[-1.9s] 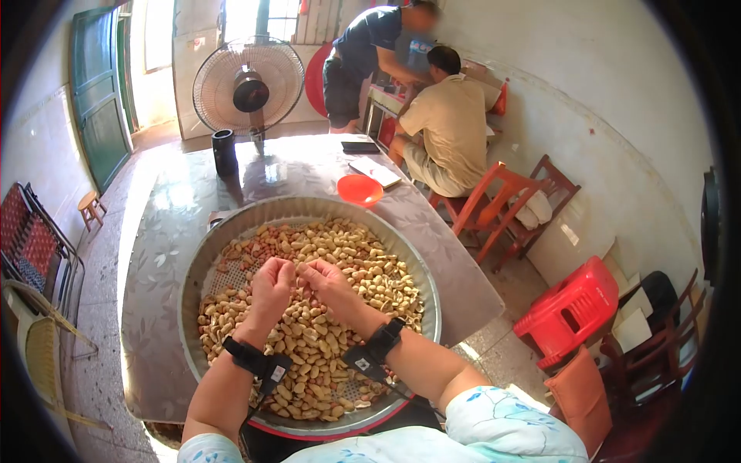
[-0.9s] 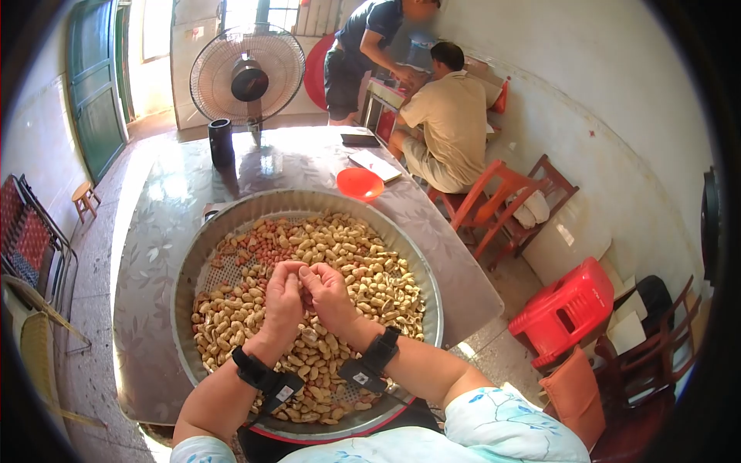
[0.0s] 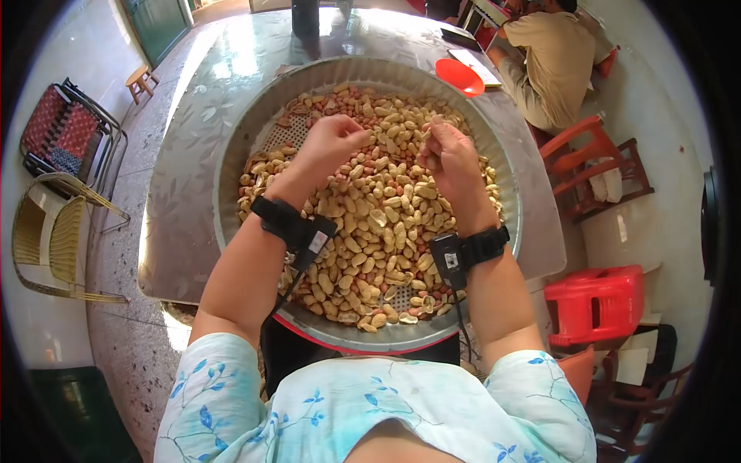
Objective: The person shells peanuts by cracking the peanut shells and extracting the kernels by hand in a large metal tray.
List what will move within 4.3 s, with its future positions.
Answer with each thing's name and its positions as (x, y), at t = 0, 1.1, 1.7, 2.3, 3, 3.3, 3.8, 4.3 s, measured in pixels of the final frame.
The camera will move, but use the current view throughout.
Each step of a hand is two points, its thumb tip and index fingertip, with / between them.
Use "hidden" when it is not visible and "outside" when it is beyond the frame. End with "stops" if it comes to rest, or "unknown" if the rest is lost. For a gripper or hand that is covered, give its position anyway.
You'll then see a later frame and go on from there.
left hand: (366, 126)/(367, 138) (392, 138)/(406, 131) (373, 118)/(387, 111) (364, 168)/(350, 165) (390, 139)/(393, 133) (389, 141)/(401, 135) (380, 117)/(396, 116) (343, 106)/(351, 110)
right hand: (435, 115)/(429, 130) (395, 131)/(389, 136) (409, 119)/(391, 124) (437, 121)/(433, 129) (396, 129)/(393, 146) (399, 130)/(391, 141) (416, 119)/(404, 129) (430, 120)/(427, 131)

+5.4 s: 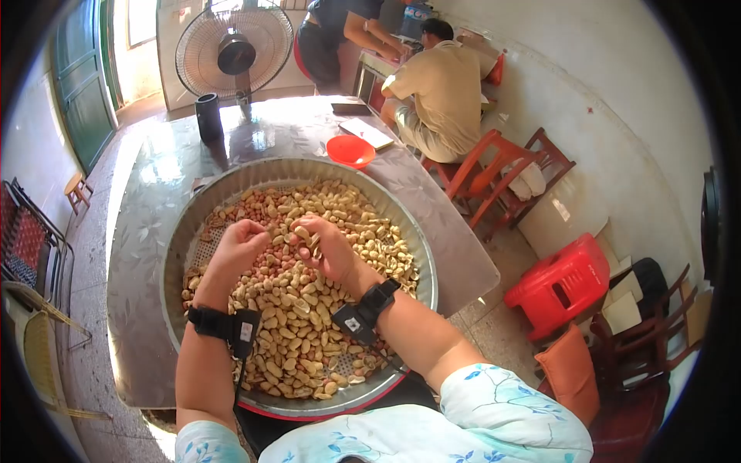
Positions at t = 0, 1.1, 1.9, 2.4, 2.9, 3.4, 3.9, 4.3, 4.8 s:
handful of empty peanut shells: (313, 245) hidden (309, 252) (303, 254) (296, 257) (290, 260) hidden hidden hidden
left hand: (264, 233)/(260, 233) (286, 236)/(281, 230) (280, 225)/(282, 222) (290, 234)/(296, 224) (281, 232)/(291, 220) (268, 229)/(288, 238) (262, 226)/(290, 224) (271, 219)/(299, 218) (203, 248)/(203, 240)
right hand: (304, 218)/(299, 222) (290, 222)/(294, 234) (301, 214)/(284, 215) (295, 223)/(294, 234) (290, 227)/(287, 237) (298, 233)/(297, 234) (273, 248)/(268, 225) (260, 259)/(260, 231) (284, 259)/(275, 214)

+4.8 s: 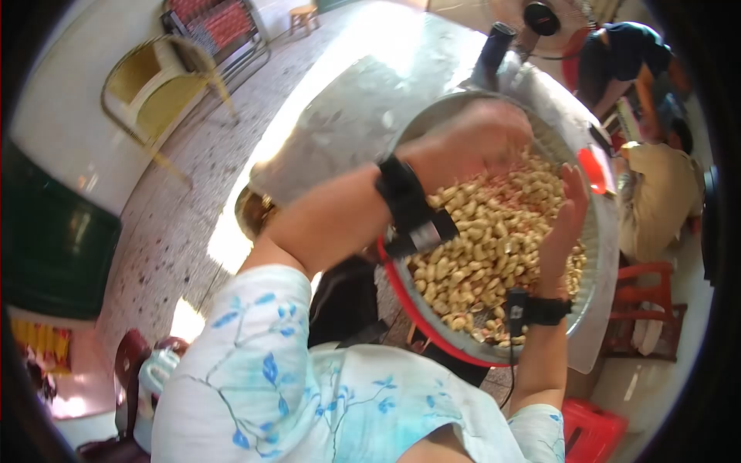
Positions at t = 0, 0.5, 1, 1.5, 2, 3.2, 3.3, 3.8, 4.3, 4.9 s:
left hand: (525, 133)/(523, 128) (220, 124)/(223, 128) (297, 15)/(319, 15) (515, 145)/(515, 144) (514, 142)/(514, 143) (520, 149)/(514, 150) (529, 151)/(520, 150) (553, 195)/(551, 188) (535, 169)/(535, 163) (526, 162)/(524, 155)
right hand: (569, 200)/(573, 165) (486, 220)/(495, 190) (496, 238)/(507, 208) (558, 209)/(561, 201) (566, 192)/(566, 191) (569, 192)/(562, 191) (569, 189)/(560, 188) (560, 188)/(543, 178) (550, 191)/(543, 184) (552, 191)/(543, 187)

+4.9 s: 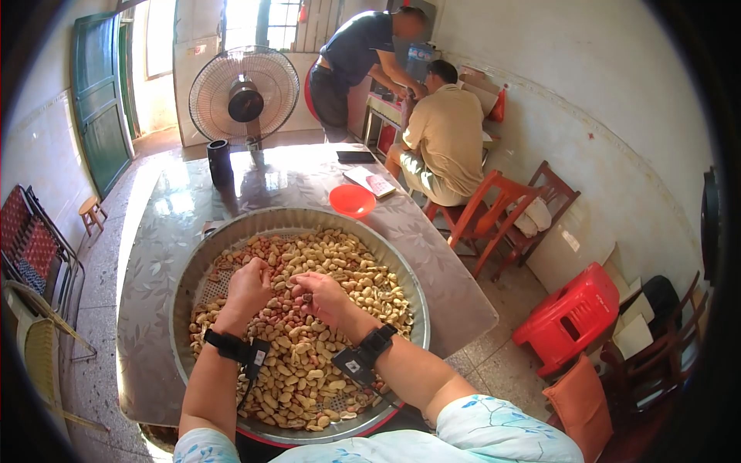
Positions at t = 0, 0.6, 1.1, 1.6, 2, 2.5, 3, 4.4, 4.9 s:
peanut pod: (288, 282) (295, 276) (301, 274) (299, 275) hidden hidden hidden hidden hidden
left hand: (267, 269)/(263, 265) (295, 275)/(296, 272) (297, 268)/(301, 268) (301, 276)/(301, 270) (306, 280)/(307, 273) (289, 267)/(293, 257) (286, 277)/(287, 265) (292, 262)/(290, 268) (301, 268)/(311, 263)
right hand: (299, 275)/(291, 277) (302, 270)/(297, 278) (300, 267)/(297, 273) (305, 271)/(302, 279) (308, 273)/(306, 277) (312, 267)/(308, 262) (325, 251)/(308, 264) (299, 265)/(295, 270) (306, 262)/(302, 272)

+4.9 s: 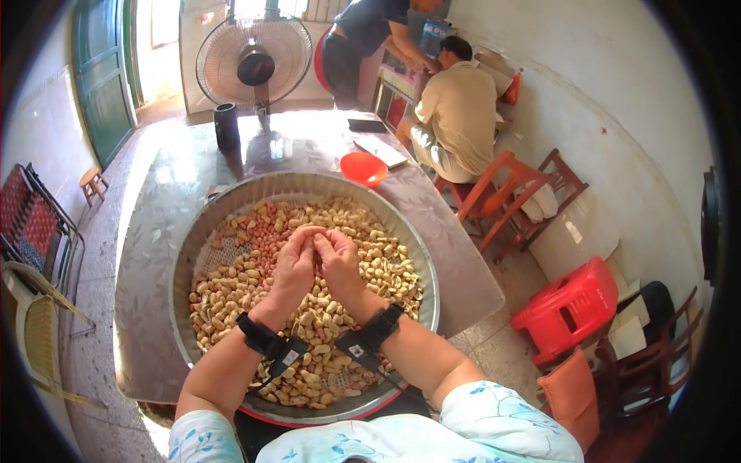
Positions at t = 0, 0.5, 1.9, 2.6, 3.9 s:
left hand: (312, 235)/(323, 230) (271, 215)/(282, 214) (276, 225)/(277, 216) (246, 237)/(247, 235) (275, 237)/(280, 235)
right hand: (317, 229)/(312, 239) (310, 231)/(305, 242) (307, 238)/(295, 251) (313, 235)/(310, 234) (303, 240)/(300, 242)

